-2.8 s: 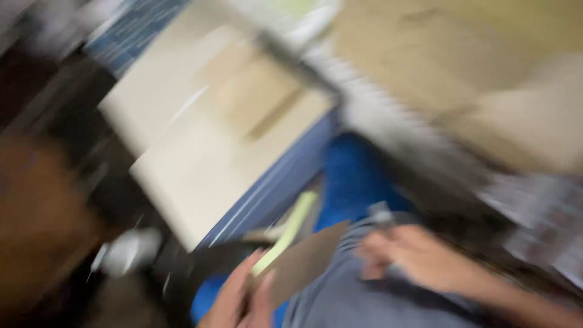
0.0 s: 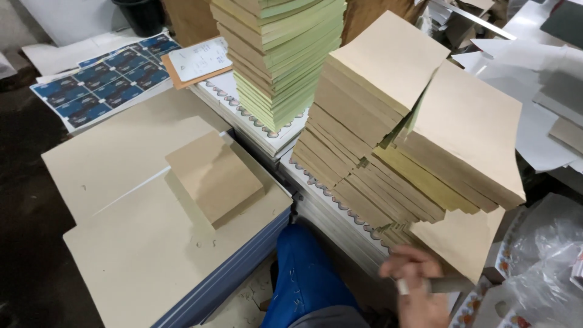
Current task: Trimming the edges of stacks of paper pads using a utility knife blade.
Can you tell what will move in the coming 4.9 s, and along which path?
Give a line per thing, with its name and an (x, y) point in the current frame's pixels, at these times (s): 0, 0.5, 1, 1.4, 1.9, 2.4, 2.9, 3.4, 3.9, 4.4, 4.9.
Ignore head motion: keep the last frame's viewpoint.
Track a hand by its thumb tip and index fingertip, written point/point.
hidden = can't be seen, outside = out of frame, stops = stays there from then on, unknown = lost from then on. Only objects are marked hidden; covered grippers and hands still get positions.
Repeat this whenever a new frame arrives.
utility knife blade with white grip: (428, 285) (333, 282) (325, 253) (314, 241) (301, 227) (288, 212) (279, 214) (288, 217) (274, 208) (200, 246) (311, 266)
brown-covered green paper pad: (214, 176) (214, 176) (214, 176) (214, 176) (259, 169) (254, 190) (262, 196) (288, 223) (316, 293) outside outside
right hand: (419, 265)/(410, 260) (326, 289)/(325, 287) (321, 271)/(318, 267) (283, 190)/(283, 176) (273, 187)/(270, 187) (272, 217)/(261, 208) (263, 225)/(253, 215) (266, 226)/(256, 218) (261, 231)/(244, 229) (205, 264)/(199, 262) (305, 291)/(299, 276)

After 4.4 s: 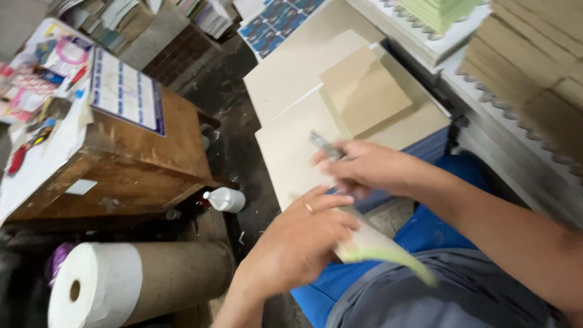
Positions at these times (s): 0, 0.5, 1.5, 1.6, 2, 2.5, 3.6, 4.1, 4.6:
utility knife blade with white grip: (328, 149) (443, 190) (331, 240) (329, 239) (317, 232) (314, 233) (332, 248) (331, 245) (327, 242)
brown-covered green paper pad: (375, 244) (336, 202) (330, 194) (328, 193) (342, 198) (337, 195) (321, 186) (322, 187) (328, 187)
left hand: (334, 250)/(349, 241) (302, 230)/(294, 221) (309, 229)/(301, 213) (310, 229)/(302, 214) (312, 232)/(306, 219) (310, 236)/(306, 217) (310, 225)/(291, 208) (314, 221)/(293, 207) (312, 223)/(297, 209)
right hand: (330, 163)/(327, 163) (430, 213)/(426, 198) (349, 246)/(341, 254) (346, 246)/(337, 255) (334, 238)/(324, 249) (331, 242)/(321, 250) (342, 257)/(337, 262) (338, 255)/(330, 261) (332, 251)/(325, 256)

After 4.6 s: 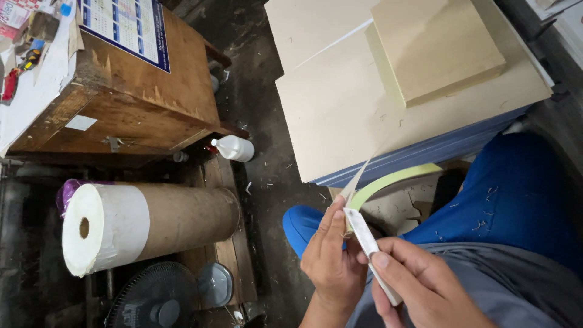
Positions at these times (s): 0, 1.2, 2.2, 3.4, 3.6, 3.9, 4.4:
utility knife blade with white grip: (368, 244) (367, 237) (366, 208) outside outside hidden hidden
brown-covered green paper pad: (384, 184) (393, 196) (391, 189) (518, 249) outside outside outside
left hand: (355, 225)/(337, 207) (349, 228)/(345, 210) (357, 235)/(351, 223) (440, 239)/(451, 262) unknown
right hand: (377, 258)/(365, 261) (389, 246)/(384, 264) (362, 228)/(371, 224) outside outside unknown

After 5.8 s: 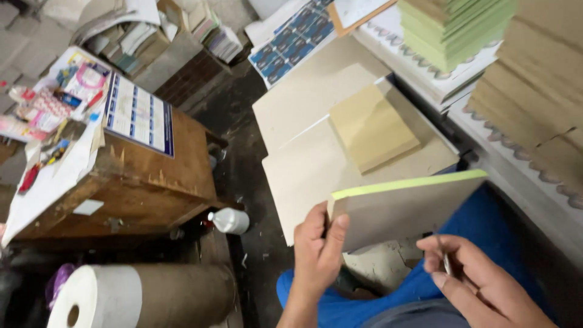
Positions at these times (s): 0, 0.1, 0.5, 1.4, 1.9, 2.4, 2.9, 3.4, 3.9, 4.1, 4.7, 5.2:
utility knife blade with white grip: (445, 260) (420, 264) (375, 261) (348, 263) (355, 274) (353, 274) (366, 256) (356, 249) (355, 257) (372, 276) (471, 308) (451, 314)
brown-covered green paper pad: (405, 208) (394, 217) (340, 232) (372, 230) (340, 215) (352, 214) (365, 220) (374, 226) (372, 220) (363, 221) (333, 241) (355, 260)
left hand: (343, 216)/(342, 202) (342, 231)/(342, 222) (328, 255)/(322, 237) (344, 267)/(337, 253) (329, 260)/(317, 240) (338, 255)/(321, 238) (339, 258)/(329, 241) (346, 263)/(344, 244) (345, 260)/(343, 243) (339, 254)/(336, 237) (302, 219)/(303, 206) (329, 226)/(325, 210)
right hand: (438, 277)/(430, 248) (424, 288)/(413, 262) (390, 276)/(378, 280) (363, 271)/(349, 278) (369, 287)/(358, 292) (365, 290)/(354, 292) (376, 265)/(367, 276) (370, 254)/(363, 271) (376, 272)/(374, 288) (399, 289)/(394, 300) (440, 294)/(429, 310) (381, 323)/(381, 293)

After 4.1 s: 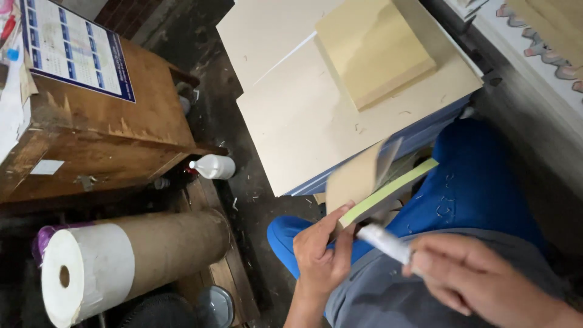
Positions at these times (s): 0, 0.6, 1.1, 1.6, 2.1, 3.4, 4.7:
utility knife blade with white grip: (387, 244) (497, 269) (484, 286) (464, 312) (431, 205) (368, 217) (385, 235)
brown-covered green paper pad: (383, 190) (348, 212) (379, 237) (397, 246) (406, 251) (399, 194) (409, 200)
left hand: (350, 226)/(346, 207) (303, 191)/(302, 170) (339, 201)/(332, 177) (349, 209)/(341, 186) (369, 243)/(365, 224) (356, 225)/(355, 211) (362, 227)/(368, 209)
right hand: (421, 260)/(414, 270) (461, 255)/(445, 267) (410, 314)/(414, 287) (435, 286)/(435, 255) (424, 229)/(440, 203) (381, 224)/(370, 232) (405, 242)/(391, 242)

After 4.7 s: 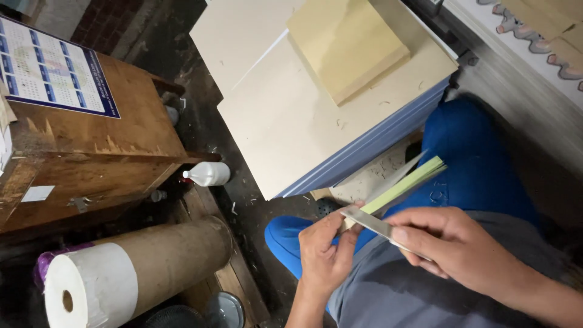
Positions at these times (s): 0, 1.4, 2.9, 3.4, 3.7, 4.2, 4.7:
utility knife blade with white grip: (378, 228) (387, 245) (370, 223) (407, 212) (399, 222) (459, 222) outside
brown-covered green paper pad: (396, 190) (372, 186) (372, 188) (365, 193) (370, 195) (377, 199) outside
left hand: (353, 223)/(356, 204) (341, 221)/(335, 201) (354, 227)/(347, 202) (356, 225)/(348, 202) (357, 228)/(350, 203) (354, 230)/(345, 209) (455, 230)/(450, 199)
right hand: (398, 233)/(385, 234) (401, 253)/(387, 255) (380, 229)/(372, 243) (410, 225)/(400, 229) (373, 236)/(381, 206) (447, 216)/(420, 224) outside

